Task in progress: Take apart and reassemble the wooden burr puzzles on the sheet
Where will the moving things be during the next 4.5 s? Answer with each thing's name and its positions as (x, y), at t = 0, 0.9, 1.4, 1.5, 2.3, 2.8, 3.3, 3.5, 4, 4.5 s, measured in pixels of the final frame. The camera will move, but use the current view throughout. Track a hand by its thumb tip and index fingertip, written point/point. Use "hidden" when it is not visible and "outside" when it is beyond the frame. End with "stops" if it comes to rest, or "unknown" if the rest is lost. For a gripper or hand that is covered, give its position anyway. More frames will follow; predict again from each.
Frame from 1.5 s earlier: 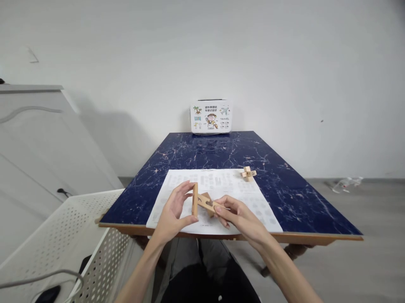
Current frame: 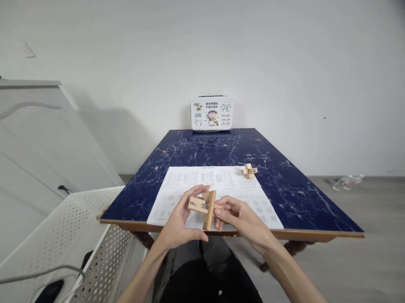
brown wooden cross puzzle: (208, 208) (231, 192) (230, 192) (230, 192) (232, 191) (232, 192) (230, 193) (230, 194) (229, 195) (227, 197)
notched brown wooden slat: hidden (212, 201) (203, 195) (208, 190) (232, 184) (235, 186) hidden hidden hidden hidden
left hand: (207, 238)/(203, 187) (206, 203)/(206, 199) (199, 198)/(196, 199) (201, 193)/(199, 196) (229, 191)/(223, 189) (234, 193)/(226, 193) (232, 194)/(220, 198) (233, 193)/(221, 199) (231, 207)/(216, 183) (232, 218)/(230, 180)
right hand: (216, 210)/(214, 211) (236, 193)/(238, 194) (235, 195)/(236, 195) (235, 195)/(235, 196) (234, 201)/(235, 204) (233, 203)/(238, 206) (234, 201)/(238, 205) stops

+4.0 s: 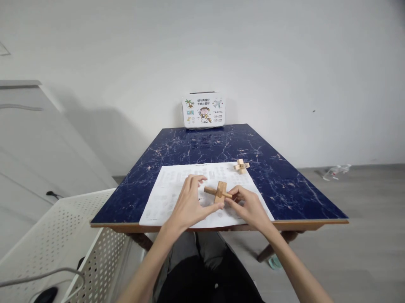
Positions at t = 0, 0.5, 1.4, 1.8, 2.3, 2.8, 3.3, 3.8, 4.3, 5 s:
brown wooden cross puzzle: (220, 193) (218, 195) (235, 184) (251, 180) stops
left hand: (223, 204)/(208, 181) (224, 214)/(221, 177) (198, 198)/(195, 177) (160, 194)/(158, 184) (160, 195)/(159, 186) (161, 196)/(160, 186) (163, 195)/(164, 189) (168, 199)/(165, 188) (167, 199)/(164, 187) (165, 197)/(164, 188)
right hand: (226, 198)/(228, 199) (225, 199)/(228, 200) (245, 185)/(249, 187) (259, 179)/(263, 182) (228, 196)/(231, 203) stops

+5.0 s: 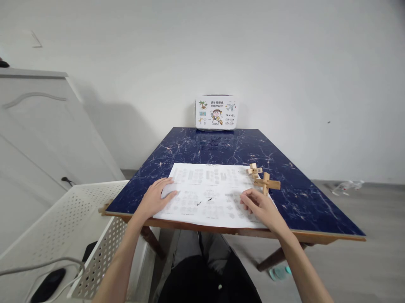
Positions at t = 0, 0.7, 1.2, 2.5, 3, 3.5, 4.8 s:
small pale wooden burr puzzle: (254, 171) (254, 171) (253, 170) (207, 186) (203, 183) (204, 183) (207, 185)
left hand: (176, 192)/(174, 183) (176, 193)/(174, 184) (176, 192)/(174, 184) (213, 199)/(212, 181) (210, 192)/(205, 178) (210, 192)/(206, 180) (210, 195)/(210, 179)
right hand: (241, 195)/(243, 203) (236, 180)/(240, 174) (240, 179)/(243, 169) (212, 179)/(216, 187) (210, 181)/(209, 182) (210, 182)/(212, 184) (211, 195)/(216, 196)

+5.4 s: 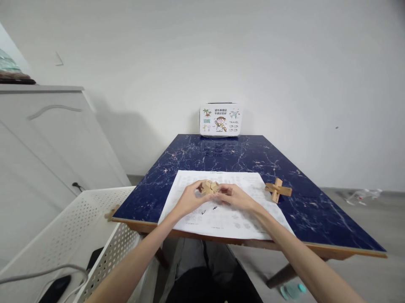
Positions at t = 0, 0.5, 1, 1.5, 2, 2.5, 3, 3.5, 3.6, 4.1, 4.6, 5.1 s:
left hand: (215, 195)/(213, 184) (215, 196)/(214, 184) (216, 200)/(214, 184) (216, 195)/(214, 185) (214, 198)/(213, 182) (215, 199)/(214, 182) (215, 199)/(211, 181) (215, 198)/(210, 176) (214, 195)/(211, 178) (216, 202)/(213, 182) (216, 203)/(212, 185) (214, 197)/(211, 182)
right hand: (214, 195)/(214, 197) (214, 196)/(211, 199) (215, 199)/(218, 203) (213, 195)/(213, 200) (216, 196)/(216, 202) (215, 197)/(219, 203) (216, 190)/(213, 187) (216, 191)/(216, 187) (216, 192)/(216, 188) (215, 192)/(214, 189) (216, 194)/(214, 194) (216, 193)/(212, 190)

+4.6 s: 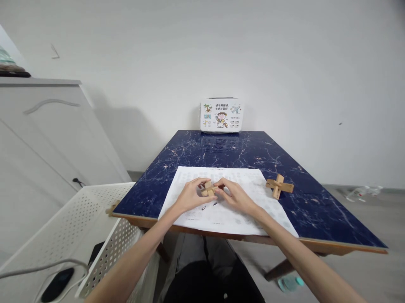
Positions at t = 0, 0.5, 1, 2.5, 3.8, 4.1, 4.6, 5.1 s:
small pale wooden burr puzzle: (209, 189) (209, 186) (209, 186) (209, 193) (212, 188) (222, 186) (226, 190) (227, 187)
left hand: (217, 199)/(213, 181) (214, 193)/(211, 178) (215, 197)/(212, 176) (210, 185)/(215, 186) (211, 180)/(217, 182) (207, 175)/(210, 175) (216, 174)/(218, 171) (237, 195)/(235, 182)
right hand: (216, 190)/(214, 190) (216, 189)/(212, 186) (215, 193)/(213, 187) (212, 197)/(212, 190) (218, 184)/(217, 186) (231, 172)/(228, 176) (231, 184)/(232, 192) (242, 194)/(239, 189)

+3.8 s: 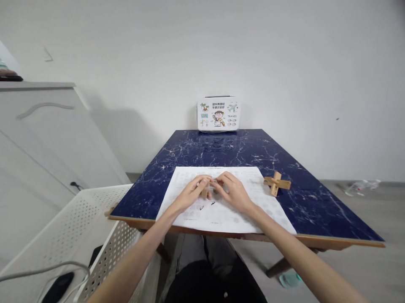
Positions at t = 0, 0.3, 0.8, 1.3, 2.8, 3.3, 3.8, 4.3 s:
brown wooden cross puzzle: (277, 183) (277, 183) (277, 183) (277, 183) (277, 183) (276, 182) (263, 177) (220, 189)
small pale wooden burr puzzle: (208, 188) (219, 186) (223, 189) (224, 186) (183, 176) stops
left hand: (208, 180)/(214, 182) (204, 175)/(207, 175) (213, 174)/(215, 170) (235, 194)/(232, 181) (186, 191)/(174, 178) (175, 189)/(172, 180) (171, 185)/(171, 180) (223, 217)/(215, 175)
right hand: (215, 184)/(214, 186) (228, 171)/(225, 176) (228, 183)/(230, 191) (240, 193)/(237, 188) (238, 195)/(236, 189) (262, 183)/(265, 175) (263, 179)/(264, 180) (229, 188)/(227, 188)

